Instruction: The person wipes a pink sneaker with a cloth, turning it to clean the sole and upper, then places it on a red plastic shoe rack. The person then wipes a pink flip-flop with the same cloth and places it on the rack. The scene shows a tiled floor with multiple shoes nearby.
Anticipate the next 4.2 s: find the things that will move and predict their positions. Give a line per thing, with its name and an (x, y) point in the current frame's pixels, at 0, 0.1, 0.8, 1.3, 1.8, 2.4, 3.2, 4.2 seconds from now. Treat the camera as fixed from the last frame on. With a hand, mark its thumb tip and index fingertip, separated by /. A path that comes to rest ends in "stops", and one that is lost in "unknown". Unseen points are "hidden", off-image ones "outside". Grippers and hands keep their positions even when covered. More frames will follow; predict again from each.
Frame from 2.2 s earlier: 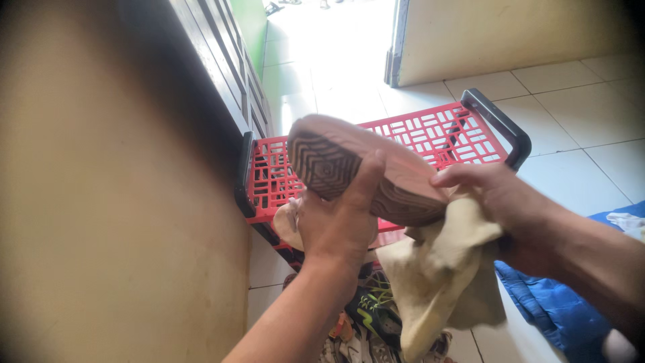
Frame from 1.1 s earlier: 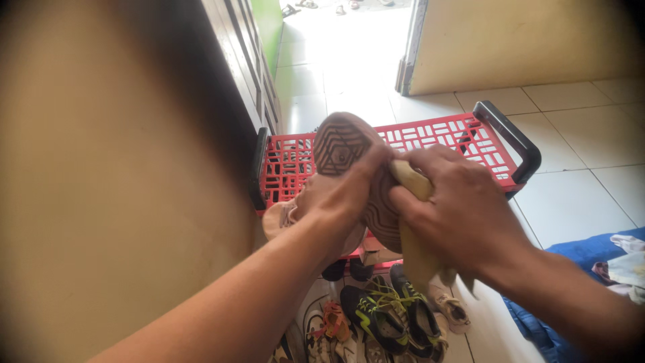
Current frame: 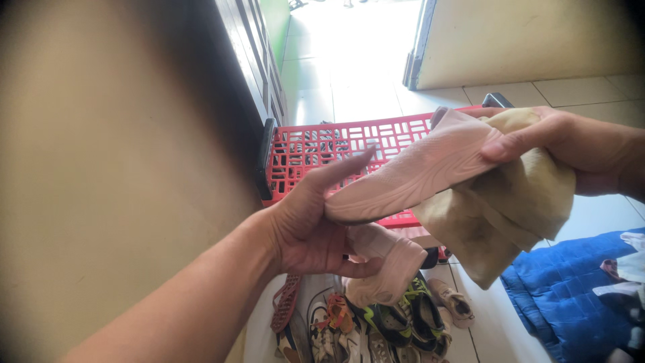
pink sneaker: (418, 169) (415, 174) (399, 152) (432, 161) (412, 153) (395, 193) (383, 209) (377, 210)
pink sneaker: (385, 264) (388, 271) (405, 257) (439, 267) (406, 253) (310, 189) (334, 259) (351, 263)
beige cloth: (499, 207) (499, 202) (440, 195) (469, 166) (464, 189) (463, 218) (434, 171) (467, 170)
left hand: (361, 152)/(391, 201) (379, 176)/(401, 210) (423, 221)/(432, 204) (458, 231)/(450, 210) (435, 225)/(428, 208) (391, 269)/(350, 162) (395, 218)/(353, 215) (332, 180)/(367, 214)
right hand: (487, 148)/(454, 130) (480, 149)/(445, 130) (431, 200)/(419, 148) (458, 167)/(449, 124) (456, 196)/(435, 156) (425, 184)/(423, 165) (420, 165)/(392, 121) (410, 183)/(424, 174)

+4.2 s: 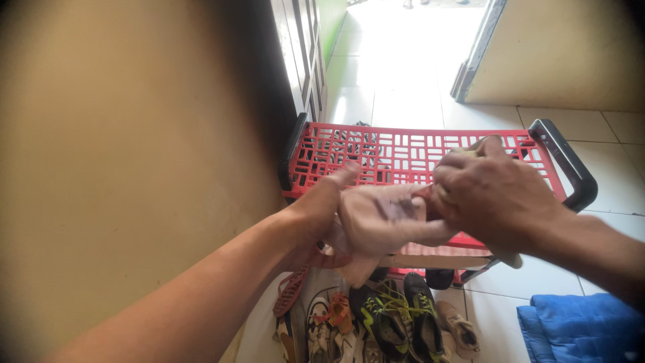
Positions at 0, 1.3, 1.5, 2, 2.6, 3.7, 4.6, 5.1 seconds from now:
pink sneaker: (388, 217) (375, 224) (384, 243) (368, 235) (385, 281) (403, 262) (389, 211) (386, 225)
beige cloth: (489, 192) (472, 218) (447, 205) (435, 178) (452, 231) (448, 218) (469, 259) (464, 270)
left hand: (348, 179)/(378, 218) (357, 163)/(422, 212) (353, 169)/(418, 215) (364, 163)/(415, 222) (397, 217)/(426, 270) (377, 181)/(458, 226) (370, 140)/(437, 205) (383, 149)/(432, 219)
right hand: (426, 195)/(443, 189) (474, 151)/(457, 179) (446, 155)/(432, 155) (428, 153)/(425, 124) (438, 187)/(412, 173) (414, 173)/(415, 195) (414, 216)/(427, 201) (398, 218)/(420, 203)

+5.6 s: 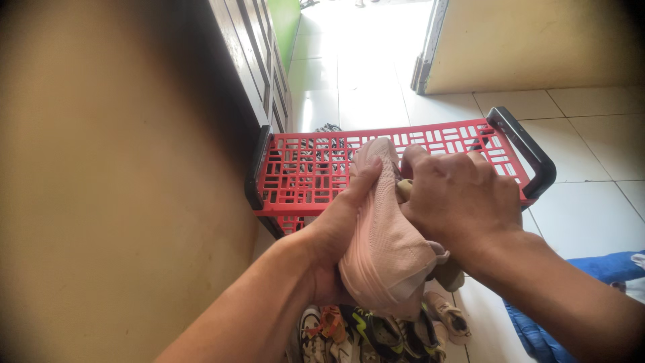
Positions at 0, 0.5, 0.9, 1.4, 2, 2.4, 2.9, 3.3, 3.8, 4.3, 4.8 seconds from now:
pink sneaker: (383, 232) (371, 237) (349, 246) (369, 279) (385, 251) (398, 234) (362, 188) (341, 167) (361, 182) (340, 165) (329, 158)
pink sneaker: hidden hidden hidden hidden hidden hidden hidden hidden (339, 224) (307, 236) (276, 247)
beige cloth: (438, 264) (456, 254) (471, 218) (394, 211) (429, 171) (453, 163) (474, 180) (392, 236) (440, 234) (407, 206) (397, 181)
left hand: (374, 158)/(422, 207) (381, 187)/(422, 232) (364, 202)/(401, 229) (393, 261)/(412, 271) (393, 252)/(422, 265) (400, 232)/(449, 244) (324, 130)/(387, 154) (299, 130)/(372, 162) (307, 125)/(337, 161) (318, 129)/(328, 148) (351, 127)/(323, 184)
right hand: (387, 188)/(410, 169) (406, 209)/(390, 176) (439, 153)/(444, 147) (350, 186)/(364, 178) (390, 141)/(398, 131) (418, 106)/(390, 142) (480, 134)/(471, 139) (367, 173)/(373, 175) (412, 182)/(398, 176) (388, 157)/(396, 163) (378, 187)/(391, 173)

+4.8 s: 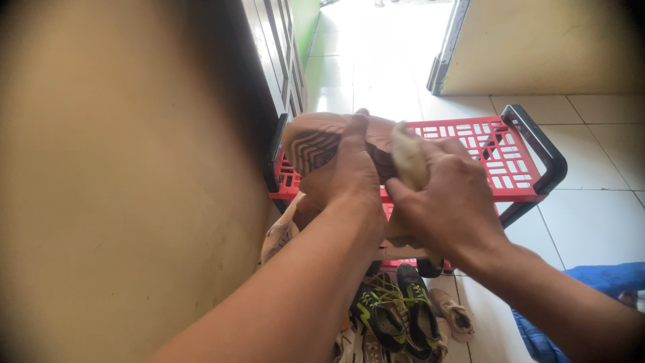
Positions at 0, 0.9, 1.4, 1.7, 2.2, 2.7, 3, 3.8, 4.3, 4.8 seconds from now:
pink sneaker: (343, 146) (344, 167) (360, 155) (356, 219) (357, 218) (347, 211) (353, 210) (364, 243) (351, 254) (352, 211)
pink sneaker: (285, 230) (368, 217) (335, 241) (307, 236) hidden hidden hidden (298, 151) (298, 191) (297, 222)
beige cloth: (408, 171) (421, 213) (413, 203) (417, 221) (409, 215) (407, 242) (440, 218) (445, 239) (419, 236) (405, 238)
left hand: (367, 116)/(334, 173) (328, 142)/(332, 164) (314, 121)/(351, 148) (331, 152)/(335, 226) (368, 172)/(392, 221) (345, 162)/(388, 186) (349, 151)/(402, 185) (408, 249)/(359, 224) (370, 192)/(360, 219) (342, 158)/(354, 194)
right hand: (389, 175)/(402, 164) (415, 182)/(419, 180) (414, 131)/(393, 149) (391, 159)/(368, 171) (376, 150)/(385, 166) (356, 203)/(360, 197) (423, 170)/(421, 172) (401, 168)/(404, 180) (391, 200)/(370, 167) (373, 157)/(375, 190)

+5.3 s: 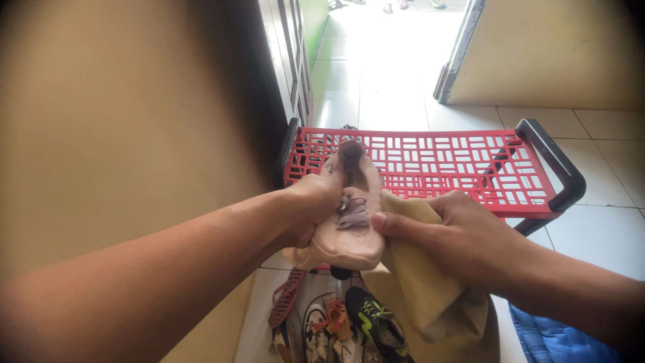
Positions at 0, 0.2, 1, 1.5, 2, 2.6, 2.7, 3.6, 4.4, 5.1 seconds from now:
pink sneaker: (350, 210) (348, 207) (350, 204) (339, 197) (340, 209) (347, 218) (347, 212) (352, 191) (343, 156) (317, 159)
pink sneaker: (305, 254) (298, 253) (314, 264) (314, 262) (313, 278) (318, 273) (325, 271) (336, 248) (333, 255) (305, 222)
beige cloth: (428, 287) (423, 275) (426, 287) (405, 293) (380, 294) (408, 314) (406, 310) (416, 270) (352, 210) (347, 201)
left hand: (341, 156)/(348, 190) (355, 169)/(366, 202) (371, 162)/(382, 196) (371, 160)/(383, 194) (385, 173)/(396, 209) (384, 180)/(392, 216) (388, 181)/(395, 217) (330, 172)/(359, 209) (317, 204)/(318, 225) (332, 176)/(329, 203)
right hand: (384, 221)/(399, 243) (412, 196)/(405, 208) (378, 205)/(394, 230) (376, 215)/(377, 234) (380, 203)/(368, 224) (380, 218)/(367, 252) (383, 214)/(372, 245) (388, 212)/(377, 239) (355, 182)/(347, 193) (341, 170)/(337, 182)

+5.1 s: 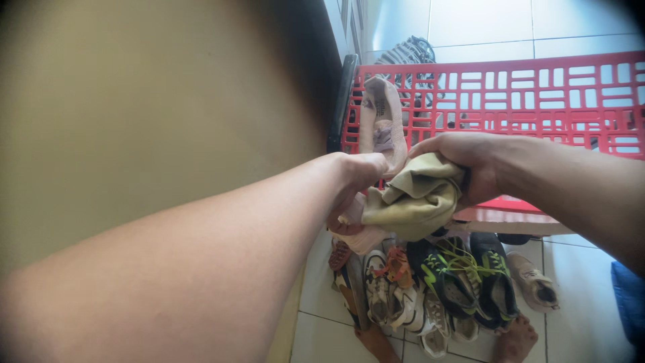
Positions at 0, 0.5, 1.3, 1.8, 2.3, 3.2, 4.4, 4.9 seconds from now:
pink sneaker: (358, 224) (361, 222) (425, 287) (487, 321) (491, 316) (523, 317) (556, 293) outside
beige cloth: (415, 198) (431, 223) (545, 333) (616, 292) (633, 319) (637, 348) outside outside
left hand: (396, 163)/(391, 198) (390, 196)/(382, 212) (464, 273)/(441, 258) (553, 224)/(505, 221) (560, 259)/(515, 260) (570, 244)/(599, 253) (604, 218)/(605, 233) outside
right hand: (410, 153)/(403, 169) (422, 181)/(419, 193) (560, 233)/(525, 258) (642, 247)/(604, 212) outside (613, 352)/(607, 275) (625, 299)/(599, 222) outside

